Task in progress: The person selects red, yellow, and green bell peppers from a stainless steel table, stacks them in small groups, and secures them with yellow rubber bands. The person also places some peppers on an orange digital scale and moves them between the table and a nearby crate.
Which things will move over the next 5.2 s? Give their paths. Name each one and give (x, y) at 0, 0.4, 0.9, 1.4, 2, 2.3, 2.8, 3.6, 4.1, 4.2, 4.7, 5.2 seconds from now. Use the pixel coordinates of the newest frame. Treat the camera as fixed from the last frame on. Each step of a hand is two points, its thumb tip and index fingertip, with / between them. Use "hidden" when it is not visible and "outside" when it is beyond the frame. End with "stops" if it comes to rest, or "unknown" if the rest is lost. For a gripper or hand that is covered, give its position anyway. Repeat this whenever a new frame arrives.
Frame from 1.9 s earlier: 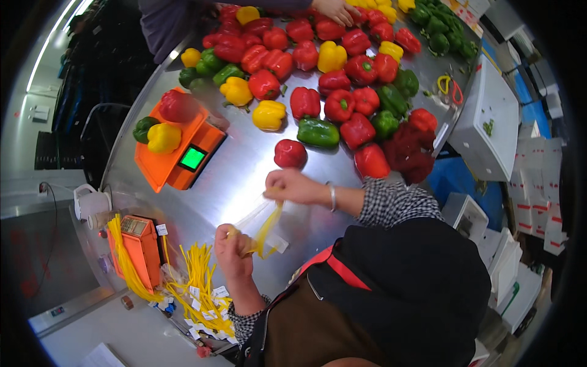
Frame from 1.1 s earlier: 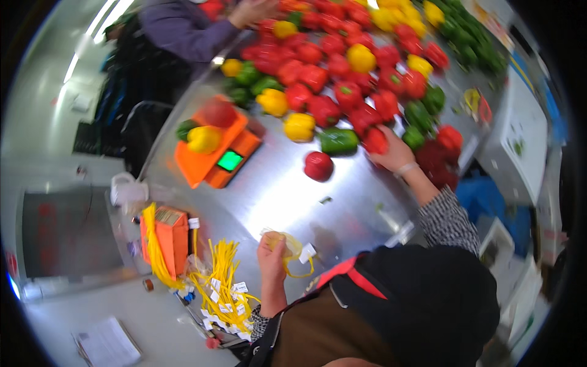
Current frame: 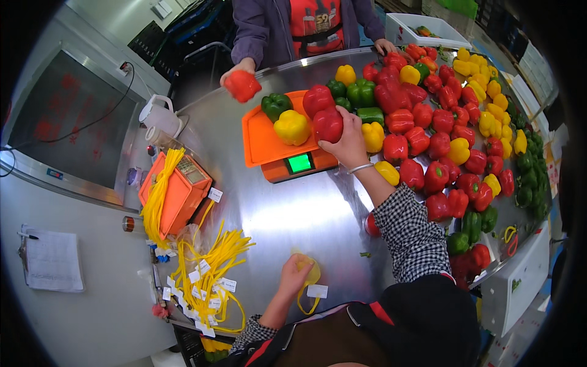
yellow mesh bag with label: (308, 270) (305, 271) (308, 271) (306, 271) (283, 246) (239, 187) (270, 209) (224, 210) hidden hidden hidden hidden
large red bell pepper: (327, 126) (329, 128) (329, 128) (329, 128) (329, 128) (327, 120) (332, 117) (332, 117) (335, 121) (326, 111) (316, 106) (320, 257)
yellow bell pepper: (292, 128) (292, 128) (292, 128) (292, 128) (292, 128) (292, 128) (292, 128) (292, 128) (292, 128) (292, 128) (293, 129) (302, 283)
green bell pepper: (276, 106) (276, 106) (276, 106) (276, 106) (276, 106) (276, 106) (276, 106) (276, 106) (276, 106) (276, 106) (281, 103) (293, 252)
red bell pepper: (317, 99) (315, 97) (395, 102) hidden hidden hidden hidden hidden hidden hidden hidden hidden
bright red bell pepper: (242, 85) (242, 85) (242, 85) (242, 85) (242, 85) (242, 85) (251, 123) hidden hidden hidden hidden hidden
left hand: (312, 263)/(309, 261) (309, 264)/(306, 262) (312, 265)/(309, 264) (311, 264)/(307, 265) (288, 236)/(276, 230) (258, 183)/(244, 175) (278, 205)/(272, 201) (231, 200)/(228, 204) (269, 160)/(234, 124) (281, 149)/(248, 110) (296, 152)/(270, 98) (302, 296)/(276, 251)
right hand: (321, 142)/(338, 106) (315, 105)/(318, 82) (393, 113)/(397, 89) (408, 129)/(408, 102) (369, 131)/(369, 93) (328, 141)/(329, 99) (266, 140)/(251, 125) (393, 87)/(393, 65) (328, 120)/(345, 86) (314, 110)/(326, 82) (310, 94)/(306, 88) (318, 255)/(320, 239)

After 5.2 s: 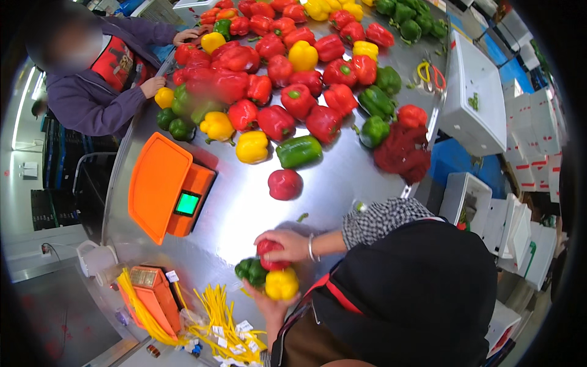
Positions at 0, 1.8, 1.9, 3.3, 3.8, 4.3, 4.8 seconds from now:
yellow mesh bag with label: hidden (275, 298) (274, 298) (286, 331) (273, 329) (283, 323) (303, 306)
large red bell pepper: (272, 254) (282, 242) stops
dark red cloth: (402, 151) (178, 196) (174, 208) (378, 175) stops
dark red bell pepper: (324, 124) (324, 124) (324, 124) (324, 124) (324, 124) (320, 130) (173, 171)
left hand: (296, 289)/(243, 278) (274, 295)/(264, 295) (274, 295)/(265, 295) (266, 330)/(263, 328) (268, 330)/(259, 326) (277, 322)/(278, 322) (296, 300)/(298, 303)
right hand: (265, 257)/(256, 243) (167, 203)/(164, 190) (164, 213)/(161, 199) (319, 295)/(283, 266) (285, 269)/(285, 261) (320, 138)/(304, 113) (186, 184)/(161, 160)

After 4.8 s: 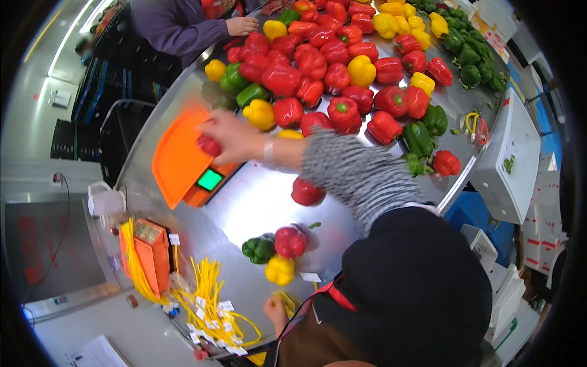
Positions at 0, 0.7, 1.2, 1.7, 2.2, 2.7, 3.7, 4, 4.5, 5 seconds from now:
yellow mesh bag with label: (283, 304) (285, 302) (287, 301) (286, 298) (284, 296) (283, 300) (283, 299) (284, 299) (280, 304) (253, 314)
dark red bell pepper: (210, 144) (174, 139) stops
yellow bell pepper: (361, 71) (358, 72) (204, 132) (193, 145) stops
green bell pepper with stem: (415, 164) (415, 164) (415, 164) (415, 164) (415, 164) (415, 164) (403, 160) (393, 127) (401, 126) (401, 126)
left hand: (279, 296)/(281, 299) (276, 298)/(279, 303) (281, 297)/(284, 301) (280, 294)/(283, 297) (279, 293)/(282, 295) (276, 293)/(278, 298) (275, 295)/(277, 298) (279, 295)/(280, 296) (277, 298)/(278, 302) (240, 325)/(236, 319)
right hand: (217, 159)/(200, 129) (357, 83)/(352, 61) (217, 135)/(195, 113) (313, 121)/(314, 101) (309, 204)/(287, 184) (303, 190)/(287, 168) (399, 166)/(411, 134) (391, 139)/(398, 109) (286, 182)/(270, 163) (251, 311)/(256, 312)

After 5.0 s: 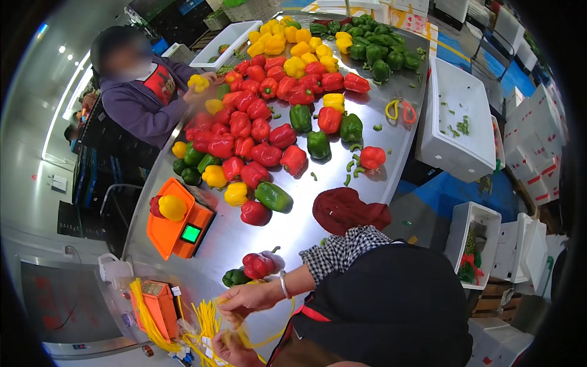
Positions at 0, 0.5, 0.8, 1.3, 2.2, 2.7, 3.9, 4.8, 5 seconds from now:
yellow mesh bag with label: (229, 321) (237, 311) (281, 266) (372, 158) (250, 153) (195, 169) (340, 85) (271, 283) (254, 317)
small green bell pepper: hidden hidden hidden (413, 59) (223, 161) (176, 174) (161, 230) stops
round green bell pepper: hidden hidden hidden (360, 56) (352, 53) (248, 80) (222, 53) hidden hidden
left hand: (224, 335)/(220, 331) (233, 321)/(224, 318) (254, 275)/(257, 267) (367, 153)/(366, 157) (223, 145)/(235, 141) (177, 166)/(183, 164) (344, 71)/(331, 65) (275, 297)/(261, 296) (244, 323)/(234, 326)
right hand: (220, 311)/(226, 314) (241, 310)/(233, 308) (309, 251)/(295, 239) (410, 74)/(410, 56) (348, 66)/(347, 55) (231, 82)/(233, 94) (332, 82)/(316, 72) (270, 264)/(262, 270) (269, 306)/(254, 305)

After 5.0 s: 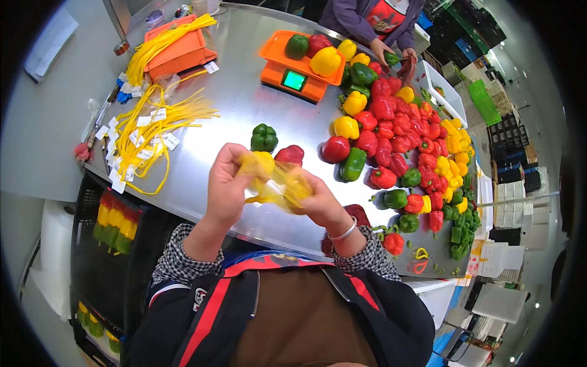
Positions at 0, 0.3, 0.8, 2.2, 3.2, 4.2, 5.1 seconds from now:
yellow mesh bag with label: (274, 183) (266, 174) (281, 207) (289, 169) (248, 186) (277, 153) (283, 165)
large red bell pepper: (290, 157) (290, 157) (290, 157) (289, 168) (249, 185) (281, 151) hidden
yellow bell pepper: (260, 161) (260, 161) (260, 161) (260, 161) hidden (256, 156) (276, 144)
green bell pepper: (264, 139) (264, 139) (264, 139) (264, 139) (264, 139) hidden (287, 158)
left hand: (264, 174)/(255, 161) (247, 187)/(243, 172) (261, 208)/(263, 204) (296, 148)/(289, 149) (232, 160)/(234, 169) (247, 141)/(246, 149) (273, 189)/(267, 175)
right hand: (295, 197)/(283, 178) (287, 160)/(274, 156) (292, 194)/(285, 189) (298, 171)/(294, 167) (265, 175)/(264, 179) (272, 146)/(273, 148) (314, 173)/(309, 171)

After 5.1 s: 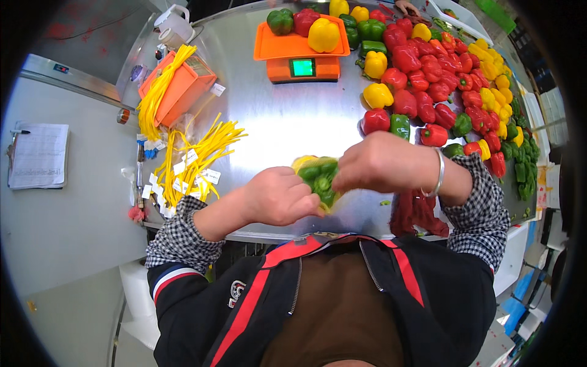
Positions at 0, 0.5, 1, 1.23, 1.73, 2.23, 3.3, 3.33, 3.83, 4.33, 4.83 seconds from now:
yellow mesh bag with label: (318, 183) (311, 157) (300, 156) (293, 151) (294, 166) (296, 179) (312, 152) (312, 166) (300, 163) (304, 158) (302, 187)
yellow bell pepper: (304, 163) (315, 185) (299, 188) (289, 183) (292, 191) hidden (294, 174) (300, 177) (307, 186) (312, 180) (313, 199)
green bell pepper: (319, 179) (314, 165) (302, 169) (294, 155) (297, 174) (298, 180) (308, 157) (315, 166) (302, 170) (298, 163) (297, 188)
left hand: (317, 210)/(306, 200) (304, 169)/(308, 165) (300, 167)/(298, 141) (286, 142)/(285, 134) (300, 172)/(297, 142) (287, 177)/(289, 173) (324, 117)/(323, 113) (330, 123)/(330, 118) (304, 149)/(307, 136) (302, 144)/(304, 94) (296, 175)/(282, 145)
right hand: (353, 181)/(347, 182) (311, 184)/(300, 124) (299, 142)/(280, 135) (295, 144)/(284, 111) (301, 157)/(290, 150) (339, 152)/(327, 130) (329, 148)/(326, 116) (321, 146)/(316, 117) (290, 144)/(286, 128) (294, 147)/(292, 149) (289, 171)/(298, 158)

